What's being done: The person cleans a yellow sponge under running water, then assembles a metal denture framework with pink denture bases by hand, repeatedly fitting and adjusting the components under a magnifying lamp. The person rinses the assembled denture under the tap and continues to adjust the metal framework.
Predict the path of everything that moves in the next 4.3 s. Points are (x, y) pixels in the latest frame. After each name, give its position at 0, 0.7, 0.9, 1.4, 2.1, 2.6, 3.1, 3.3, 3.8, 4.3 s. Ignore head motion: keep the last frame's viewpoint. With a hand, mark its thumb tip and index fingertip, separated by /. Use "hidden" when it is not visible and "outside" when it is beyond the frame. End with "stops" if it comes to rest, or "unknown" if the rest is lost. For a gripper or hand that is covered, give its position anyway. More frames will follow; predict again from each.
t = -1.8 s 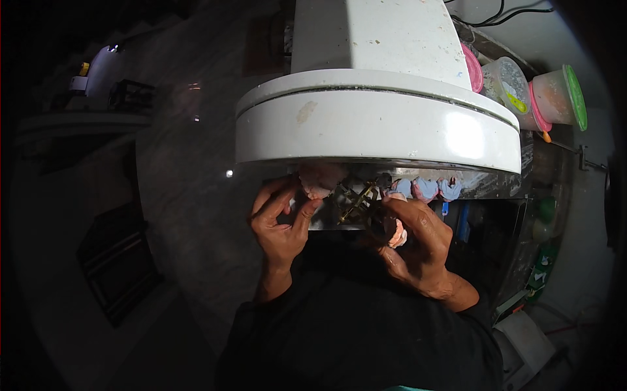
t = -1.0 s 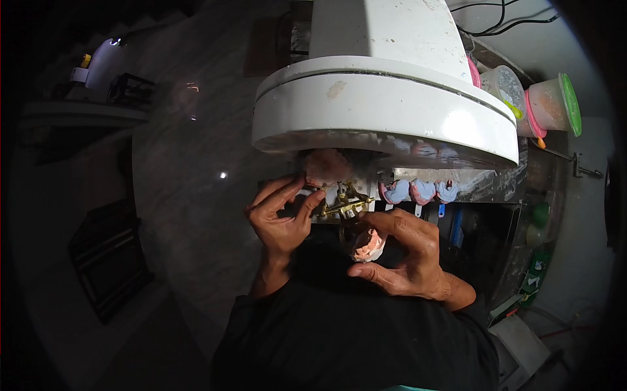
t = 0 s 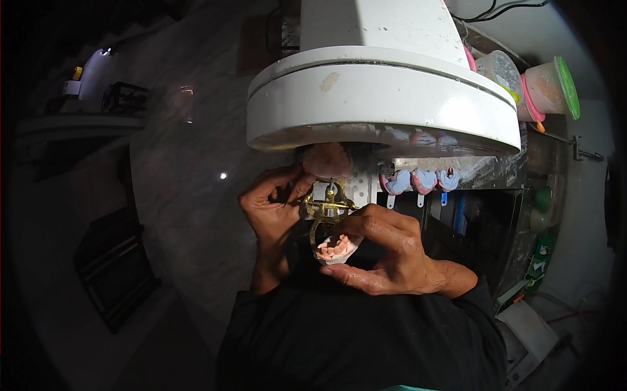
upper denture cast on brass articulator frame: (326, 163) (369, 186) (389, 180) (400, 175) (377, 203) (364, 191) (339, 179) (328, 177) (316, 171) (316, 170)
lower denture cast on brass articulator arm: (336, 250) (430, 220) (430, 211) (440, 207) (459, 243) (443, 219) (426, 189) (415, 187) (403, 184) (405, 181)
left hand: (311, 179)/(298, 168) (342, 210)/(323, 187) (324, 206)/(320, 195) (377, 244)/(385, 216) (355, 242)/(354, 212) (361, 225)/(331, 188) (337, 204)/(313, 186) (326, 201)/(299, 184) (316, 193)/(289, 176) (317, 191)/(289, 174)
right hand: (330, 271)/(338, 228) (455, 196)/(424, 203) (454, 181)/(419, 187) (465, 179)/(431, 179) (454, 261)/(456, 228) (439, 239)/(432, 214) (405, 208)/(419, 174) (388, 216)/(410, 178) (368, 226)/(397, 179) (369, 222)/(396, 175)

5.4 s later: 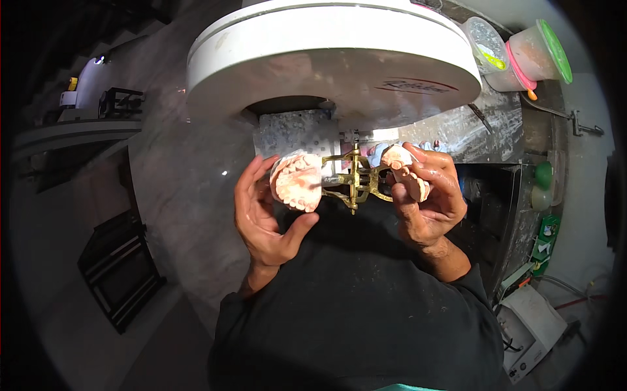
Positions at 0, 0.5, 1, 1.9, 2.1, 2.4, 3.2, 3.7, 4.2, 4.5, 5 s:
upper denture cast on brass articulator frame: (299, 181) (335, 208) (355, 204) (331, 214) (292, 207) (268, 181) (280, 141) stops
lower denture cast on brass articulator arm: (406, 172) (416, 181) (424, 193) (450, 116) (456, 114) (463, 130) stops
left hand: (311, 218)/(266, 156) (342, 212)/(344, 155) (374, 195)/(370, 191) (345, 223)/(335, 178) (304, 208)/(290, 175) (281, 171)/(271, 162) (292, 164)/(258, 156) (291, 166)/(256, 158) (289, 166)/(255, 158) stops
right hand: (389, 190)/(411, 166) (413, 200)/(413, 168) (400, 191)/(421, 184) (449, 111)/(458, 117) (456, 113)/(469, 118) (404, 148)/(404, 142) (330, 152)/(335, 155) (328, 150)/(333, 150) stops

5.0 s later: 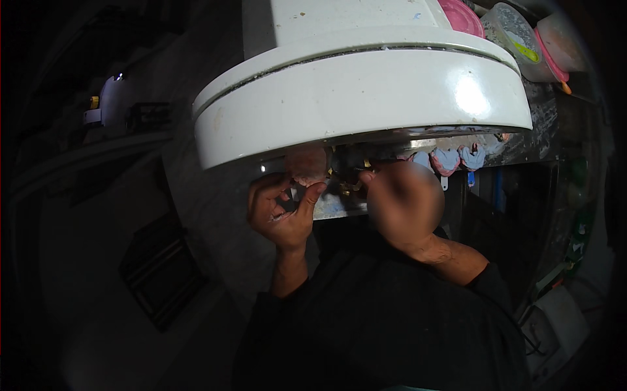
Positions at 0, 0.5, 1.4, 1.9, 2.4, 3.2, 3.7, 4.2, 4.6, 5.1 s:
upper denture cast on brass articulator frame: (310, 165) (309, 165) (311, 165) (311, 164) (313, 164) (329, 167) (323, 163) (323, 162) (321, 162) (317, 163)
left hand: (322, 186)/(290, 183) (322, 187)/(289, 182) (322, 182)/(293, 178) (321, 181)/(292, 177) (322, 181)/(295, 174) (334, 189)/(303, 174) (320, 180)/(298, 174) (312, 177)/(295, 170) (304, 174)/(293, 167) (307, 213)/(282, 188)
right hand: (363, 175)/(369, 172) (362, 178)/(369, 173) (359, 185)/(368, 178) (359, 186)/(368, 179) (361, 187)/(370, 182) (379, 190)/(373, 195) (363, 197)/(363, 206) (348, 208)/(341, 212) (329, 216)/(315, 221) (336, 220)/(331, 201)

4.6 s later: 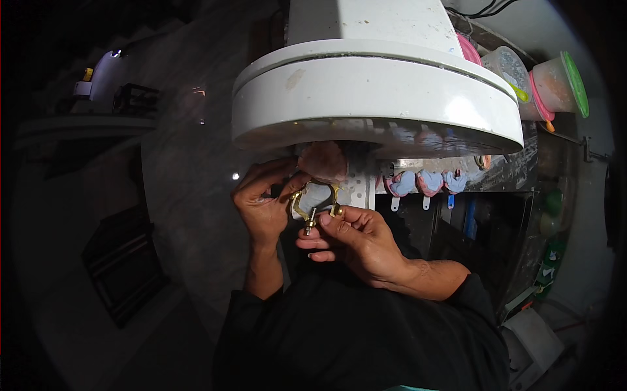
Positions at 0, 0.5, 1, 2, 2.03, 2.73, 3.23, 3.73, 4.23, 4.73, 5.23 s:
left hand: (302, 175)/(293, 167) (304, 213)/(282, 184) (286, 194)/(276, 167) (276, 202)/(264, 173) (276, 203)/(263, 173) (286, 212)/(267, 187) (298, 217)/(274, 197) (313, 222)/(283, 203) (324, 226)/(294, 211) (338, 225)/(304, 212) (341, 217)/(311, 212)
right hand: (327, 216)/(310, 222) (333, 221)/(332, 201) (334, 198)/(321, 182) (330, 203)/(321, 175) (330, 203)/(322, 175) (335, 201)/(326, 177) (339, 202)/(328, 179) (346, 200)/(328, 173) (348, 197)/(332, 174) (355, 196)/(346, 175) (336, 238)/(350, 209)

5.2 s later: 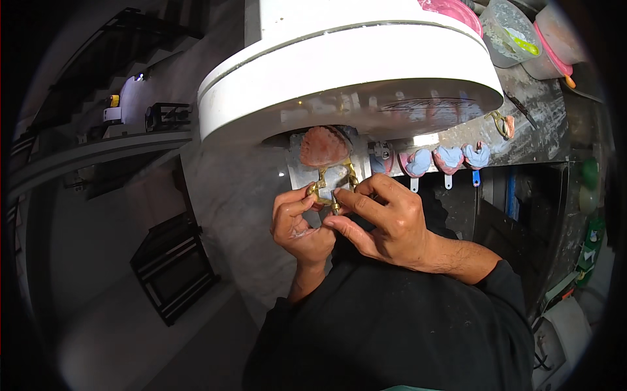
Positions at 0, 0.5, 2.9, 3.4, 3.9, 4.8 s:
upper denture cast on brass articulator frame: (324, 150) (323, 150) (310, 148) (309, 147) (310, 148) (324, 197)
left hand: (344, 203)/(313, 200) (341, 204)/(321, 198) (316, 169)/(294, 160) (318, 169)/(296, 160) (319, 169)/(297, 162) (322, 202)/(290, 194)
right hand: (333, 224)/(341, 194) (347, 214)/(351, 187) (355, 170)/(349, 157) (356, 167)/(350, 154) (358, 165)/(349, 153) (377, 237)/(371, 234)

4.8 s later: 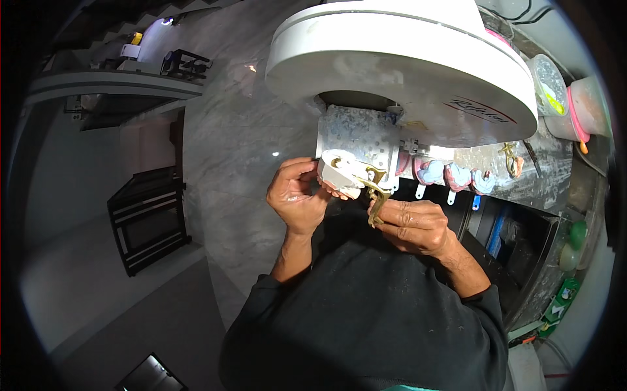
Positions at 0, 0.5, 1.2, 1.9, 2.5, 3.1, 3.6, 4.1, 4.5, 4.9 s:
upper denture cast on brass articulator frame: (343, 174) (336, 180) (346, 168) (346, 135) (348, 124) (350, 123) (352, 125) (366, 152) (364, 150) (374, 151)
left hand: (338, 180)/(310, 162) (339, 181)/(308, 165) (330, 175)/(315, 159) (346, 154)/(326, 133) (339, 144)/(324, 128) (341, 142)/(326, 125) (342, 138)/(330, 120) (362, 178)/(337, 171) (368, 178)/(336, 170) (377, 176)/(331, 146)
right hand: (382, 226)/(380, 222) (371, 230)/(371, 229) (379, 229)/(373, 226) (391, 170)/(387, 157) (387, 169)/(384, 158) (374, 184)/(375, 169) (350, 195)/(356, 182) (390, 217)/(399, 217) (408, 211)/(416, 202) (424, 204)/(426, 194)

